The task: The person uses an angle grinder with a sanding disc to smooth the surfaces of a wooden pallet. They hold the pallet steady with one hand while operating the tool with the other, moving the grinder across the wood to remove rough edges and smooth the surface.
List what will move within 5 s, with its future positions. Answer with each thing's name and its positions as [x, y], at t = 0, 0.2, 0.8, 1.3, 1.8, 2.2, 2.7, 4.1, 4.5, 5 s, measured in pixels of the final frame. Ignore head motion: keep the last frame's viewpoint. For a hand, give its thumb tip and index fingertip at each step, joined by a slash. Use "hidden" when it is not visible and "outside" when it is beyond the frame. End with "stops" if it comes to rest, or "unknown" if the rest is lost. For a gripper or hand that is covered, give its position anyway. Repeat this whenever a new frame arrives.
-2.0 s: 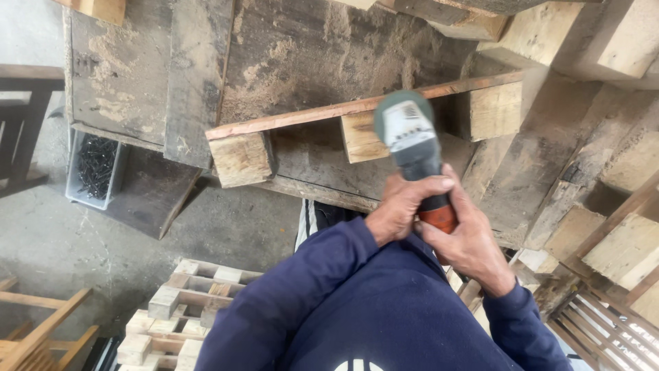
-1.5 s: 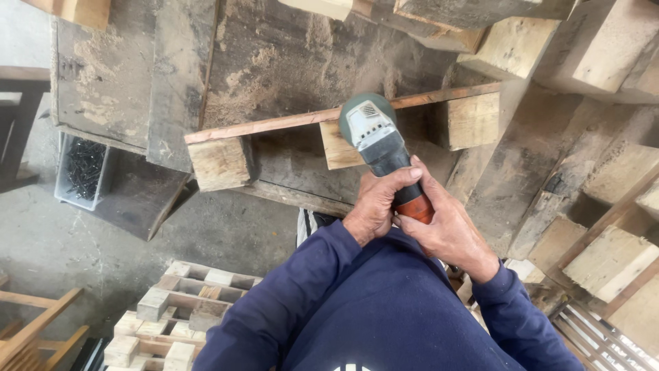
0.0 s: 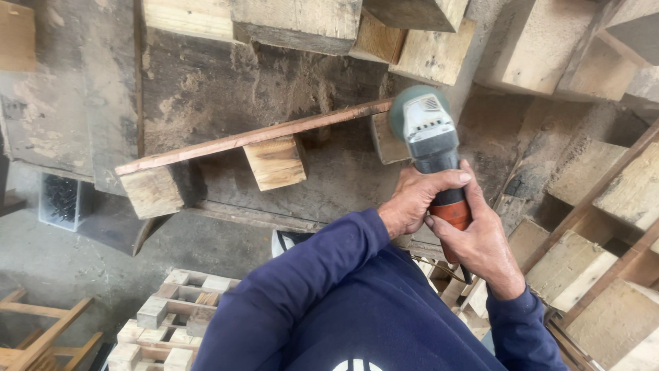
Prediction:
angle grinder with green sanding disc: [435, 154] [402, 158] [424, 164] [364, 168] [316, 189] [300, 190] [291, 205] [329, 199] [336, 203] [305, 216]
left hand: [461, 176]/[460, 169] [430, 178]/[428, 168] [448, 188]/[449, 181] [390, 186]/[395, 176] [343, 208]/[347, 197] [326, 206]/[332, 197] [314, 214]/[320, 203] [353, 224]/[357, 212] [358, 223]/[363, 213] [329, 229]/[335, 216]
right hand: [429, 218]/[467, 160] [409, 223]/[434, 160] [420, 229]/[455, 172] [371, 232]/[395, 167] [330, 257]/[347, 188] [314, 257]/[332, 189] [302, 266]/[314, 196] [334, 267]/[363, 204] [337, 267]/[367, 206] [314, 278]/[333, 211]

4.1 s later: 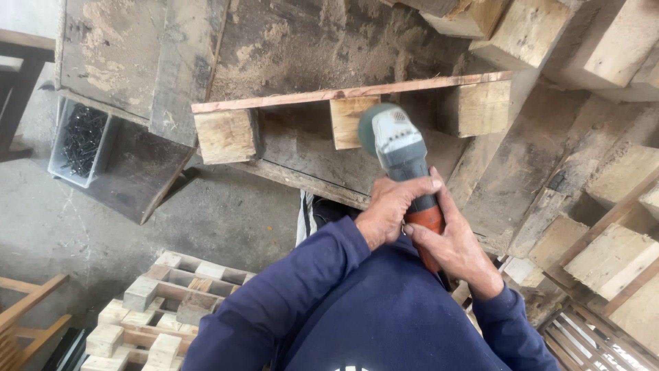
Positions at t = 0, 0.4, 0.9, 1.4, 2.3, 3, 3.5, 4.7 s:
angle grinder with green sanding disc: [406, 164] [412, 169] [381, 178] [368, 166] [396, 175] [395, 146] [382, 144] [416, 147]
left hand: [433, 189]/[429, 182] [439, 188]/[435, 183] [411, 190]/[409, 182] [396, 186]/[396, 180] [423, 200]/[419, 192] [421, 171]/[419, 169] [408, 160]/[408, 156] [443, 167]/[439, 161]
right hand: [407, 231]/[437, 174] [410, 232]/[442, 176] [389, 240]/[412, 175] [375, 234]/[401, 170] [393, 241]/[428, 186] [400, 216]/[430, 159] [394, 212]/[417, 147] [419, 211]/[449, 151]

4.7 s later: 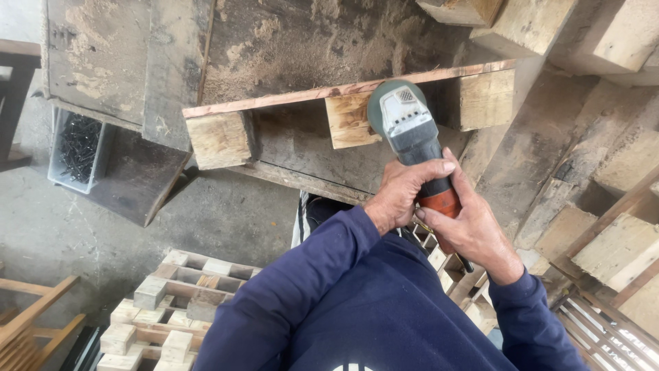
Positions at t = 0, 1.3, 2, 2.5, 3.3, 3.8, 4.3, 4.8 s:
angle grinder with green sanding disc: [417, 145] [512, 141] [538, 120] [531, 124] [501, 149] [495, 147] [476, 150] [501, 131]
left hand: [445, 166]/[442, 158] [543, 163]/[531, 157] [575, 143]/[557, 136] [570, 145]/[549, 145] [542, 160]/[525, 155] [533, 167]/[519, 164] [511, 170]/[499, 165] [537, 153]/[525, 151]
right hand: [421, 212]/[451, 149] [510, 201]/[542, 150] [538, 182]/[568, 131] [529, 187]/[556, 138] [508, 207]/[526, 154] [503, 207]/[523, 155] [492, 214]/[506, 157] [505, 197]/[527, 145]

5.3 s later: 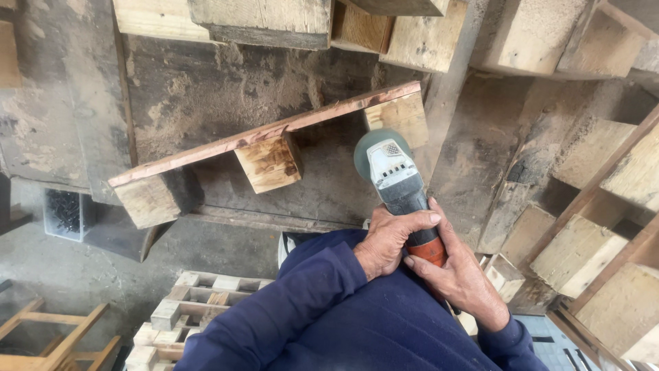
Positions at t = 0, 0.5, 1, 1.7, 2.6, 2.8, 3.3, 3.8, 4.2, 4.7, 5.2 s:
angle grinder with green sanding disc: [404, 195] [426, 204] [413, 209] [418, 210] [452, 199] [455, 199] [417, 190] [437, 195] [460, 198] [406, 183] [429, 185]
left hand: [432, 216]/[428, 204] [451, 230]/[449, 216] [435, 235]/[431, 219] [442, 235]/[440, 219] [476, 228]/[477, 216] [473, 231]/[475, 216] [441, 216]/[441, 199] [459, 222]/[461, 211] [476, 231]/[479, 219] [432, 208]/[433, 192] [452, 212]/[454, 201]
right hand: [408, 261]/[435, 199] [421, 262]/[455, 209] [406, 266]/[440, 213] [417, 262]/[445, 211] [441, 254]/[481, 207] [439, 258]/[482, 210] [416, 249]/[447, 195] [429, 252]/[467, 201] [440, 256]/[485, 213] [406, 241]/[438, 188] [421, 244]/[460, 193]

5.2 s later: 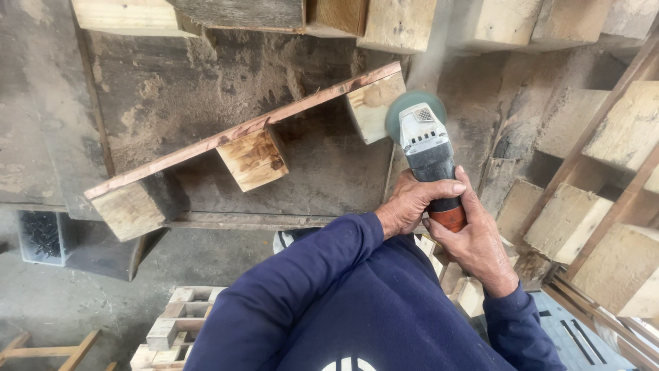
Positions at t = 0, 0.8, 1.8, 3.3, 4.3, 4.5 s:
angle grinder with green sanding disc: [430, 162] [419, 166] [435, 155] [418, 149] [399, 143] [413, 144]
left hand: [457, 186]/[457, 176] [445, 191]/[443, 173] [458, 178]/[458, 170] [445, 171]/[445, 162] [426, 163]/[423, 150] [441, 164]/[438, 151]
right hand: [428, 221]/[462, 167] [420, 227]/[450, 173] [429, 214]/[465, 159] [419, 211]/[450, 153] [404, 206]/[430, 145] [416, 206]/[446, 147]

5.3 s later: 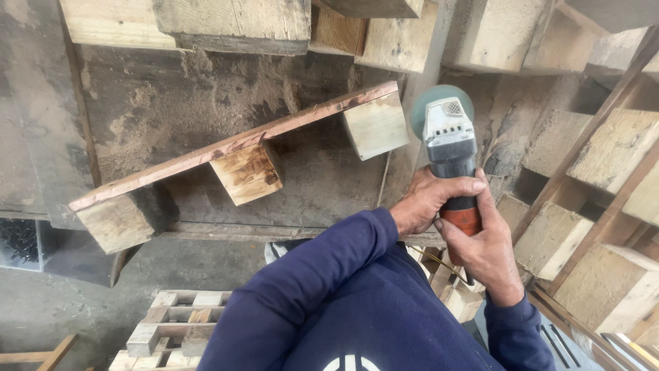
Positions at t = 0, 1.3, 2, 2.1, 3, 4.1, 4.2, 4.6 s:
angle grinder with green sanding disc: [452, 159] [445, 151] [430, 151] [433, 150] [429, 163] [409, 169] [401, 153] [347, 204]
left hand: [476, 187]/[474, 175] [473, 175]/[467, 161] [460, 165]/[453, 158] [463, 171]/[455, 161] [456, 185]/[452, 177] [438, 176]/[434, 173] [430, 171]/[427, 168] [368, 227]/[377, 217]
right hand: [440, 222]/[480, 170] [441, 213]/[476, 159] [428, 214]/[461, 153] [431, 217]/[463, 157] [426, 228]/[459, 169] [406, 227]/[437, 162] [401, 220]/[431, 161] [346, 267]/[377, 210]

